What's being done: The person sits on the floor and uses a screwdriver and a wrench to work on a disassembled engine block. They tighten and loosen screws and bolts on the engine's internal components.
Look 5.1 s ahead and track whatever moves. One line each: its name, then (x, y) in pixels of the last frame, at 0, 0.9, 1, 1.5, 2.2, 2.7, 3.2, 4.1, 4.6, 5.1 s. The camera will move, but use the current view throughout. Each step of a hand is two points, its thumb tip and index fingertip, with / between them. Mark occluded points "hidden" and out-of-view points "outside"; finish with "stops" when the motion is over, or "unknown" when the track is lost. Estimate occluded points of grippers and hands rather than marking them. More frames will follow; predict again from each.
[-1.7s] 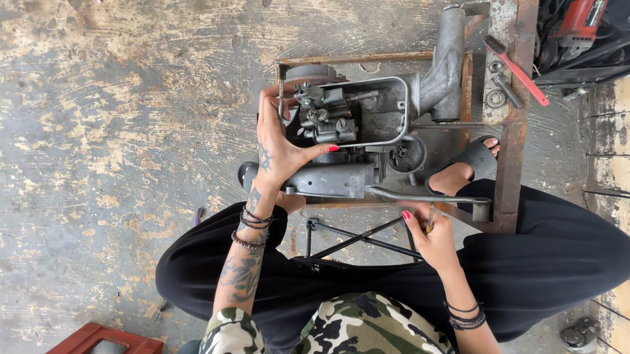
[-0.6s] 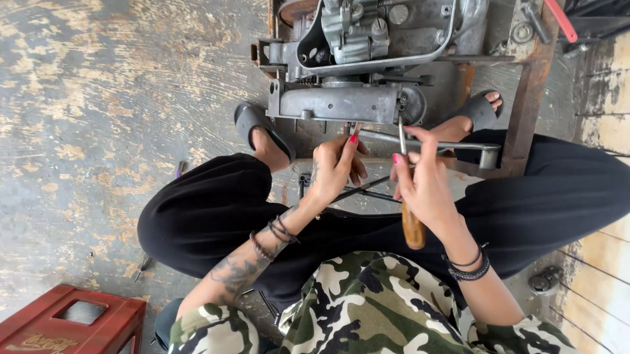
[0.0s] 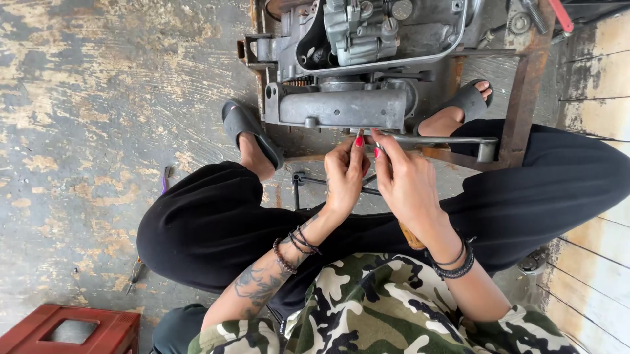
wooden-handled screwdriver: (396, 202) (388, 199) (388, 197) (402, 169) (401, 169) (402, 164) (403, 163) (407, 169) stops
small metal wrench: (359, 136) (351, 134) (351, 133) (350, 142) stops
left hand: (359, 140)/(375, 151) (354, 133)/(368, 146) (353, 134)/(370, 143) (350, 144)/(363, 148) (349, 143)/(359, 144) (349, 142)/(359, 141) (348, 143)/(358, 144) (347, 142)/(353, 140) (348, 142)/(359, 145) (347, 140)/(357, 154)
right hand: (380, 151)/(368, 137) (369, 152)/(358, 137) (372, 154)/(361, 134) (389, 152)/(378, 136) (384, 148)/(372, 145) (382, 152)/(373, 152) (388, 145)/(376, 143) stops

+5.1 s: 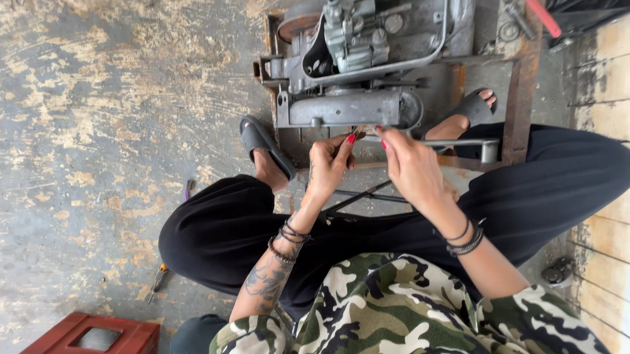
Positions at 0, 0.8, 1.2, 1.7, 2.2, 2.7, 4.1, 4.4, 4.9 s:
wooden-handled screwdriver: (411, 163) (412, 164) (412, 165) (411, 161) (409, 162) (408, 161) (409, 163) (404, 165) (387, 182)
left hand: (352, 138)/(362, 151) (354, 136)/(364, 146) (352, 138)/(363, 148) (353, 137)/(362, 153) (354, 137)/(362, 154) (355, 134)/(363, 154) (353, 139)/(363, 143) (353, 137)/(363, 137) (357, 139)/(361, 130)
right hand: (388, 144)/(380, 143) (388, 147)/(379, 142) (384, 145)/(376, 143) (384, 141)/(377, 138) (380, 147)/(373, 145) (384, 142)/(375, 141) (396, 143)/(385, 137) (390, 148)/(380, 144) (379, 156)/(376, 135)

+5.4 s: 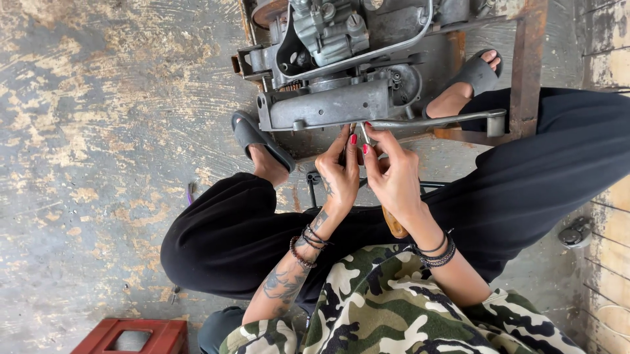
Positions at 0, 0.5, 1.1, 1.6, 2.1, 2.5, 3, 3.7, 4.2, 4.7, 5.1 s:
wooden-handled screwdriver: (381, 182) (376, 182) (373, 180) (375, 180) (374, 184) (380, 179) (372, 181) (372, 182) (372, 182) stops
right hand: (372, 148)/(365, 130) (368, 146)/(362, 129) (367, 142)/(362, 129) (368, 142)/(362, 129) (363, 146)/(356, 133) (377, 143)/(367, 127) (368, 142)/(359, 128) (366, 136)/(358, 127) (368, 138)/(362, 131) (367, 136)/(364, 130) (362, 138)/(358, 132)

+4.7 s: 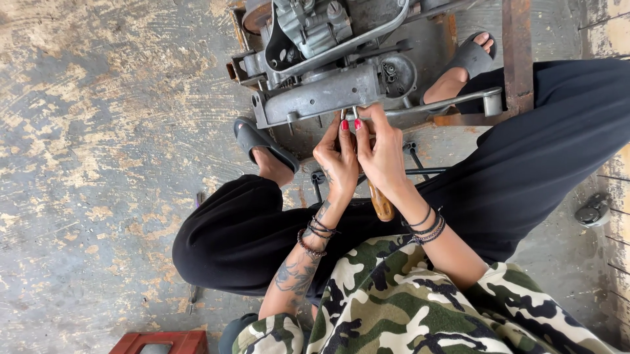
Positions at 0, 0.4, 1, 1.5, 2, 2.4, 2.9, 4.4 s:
wooden-handled screwdriver: (370, 166) (366, 167) (370, 165) (373, 165) (388, 160) (382, 166) (405, 147) (418, 143)
left hand: (344, 126)/(343, 113) (344, 124)/(345, 113) (345, 128)/(345, 114) (345, 129)/(346, 115) (352, 130)/(356, 118) stops
right hand: (362, 124)/(358, 118) (356, 126)/(352, 121) (361, 125)/(357, 119) (361, 125)/(357, 121) (375, 119)/(370, 115) (362, 136)/(360, 132) (377, 131)/(375, 125) (391, 121)/(385, 130)

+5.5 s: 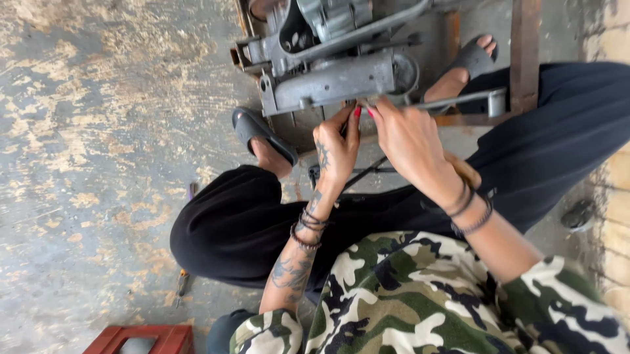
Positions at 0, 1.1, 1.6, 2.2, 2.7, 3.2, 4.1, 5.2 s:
wooden-handled screwdriver: (423, 144) (440, 139) (441, 149) (436, 125) (443, 164) (400, 198) (380, 184) (379, 156)
small metal wrench: (356, 110) (372, 125) (361, 114) (365, 127) (379, 131) (354, 152) (316, 146) (350, 132)
red-handled brush: hidden hidden hidden outside outside outside (389, 106) (398, 110)
left hand: (356, 112)/(360, 109) (366, 123)/(369, 151) (354, 116)/(368, 132) (404, 147)/(380, 141) (408, 169)/(399, 126) (370, 197)/(378, 142) (340, 183)/(321, 166) (352, 138)/(363, 151)
right hand: (371, 110)/(381, 117) (397, 119)/(398, 115) (431, 99)/(418, 106) (515, 54)/(464, 47) outside outside (411, 99)/(410, 101) (413, 113)/(413, 114)

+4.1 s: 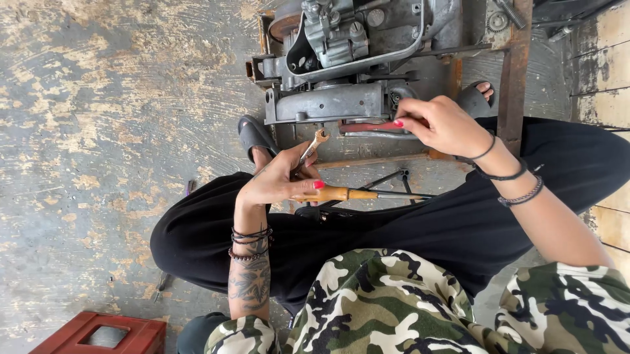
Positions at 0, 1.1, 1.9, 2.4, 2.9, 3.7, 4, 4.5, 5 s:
wooden-handled screwdriver: (362, 195) (365, 169) (382, 176) (377, 167) (377, 171) (380, 159) (381, 157) (384, 154) (395, 150)
small metal wrench: (308, 151) (342, 144) (352, 148) (346, 146) (352, 150) (352, 139) (352, 138) (354, 136) (365, 137)
red-handled brush: (382, 126) (389, 131) (402, 125) (399, 132) (417, 120) (545, 5) outside (531, 3) (531, 3)
left hand: (325, 188)/(310, 171) (343, 150)/(352, 163) (349, 158)/(361, 168) (351, 152)/(369, 160) (350, 158)/(366, 167) (353, 148)/(370, 156) (355, 146)/(372, 152) (356, 142)/(373, 149) (362, 148)/(383, 147)
right hand: (402, 123)/(401, 124) (402, 135)/(403, 136) (418, 126)/(420, 129) (416, 129)/(417, 133) (426, 120)/(428, 122) (552, 17)/(555, 13) outside (568, 6)/(568, 1) (406, 170)/(384, 153)

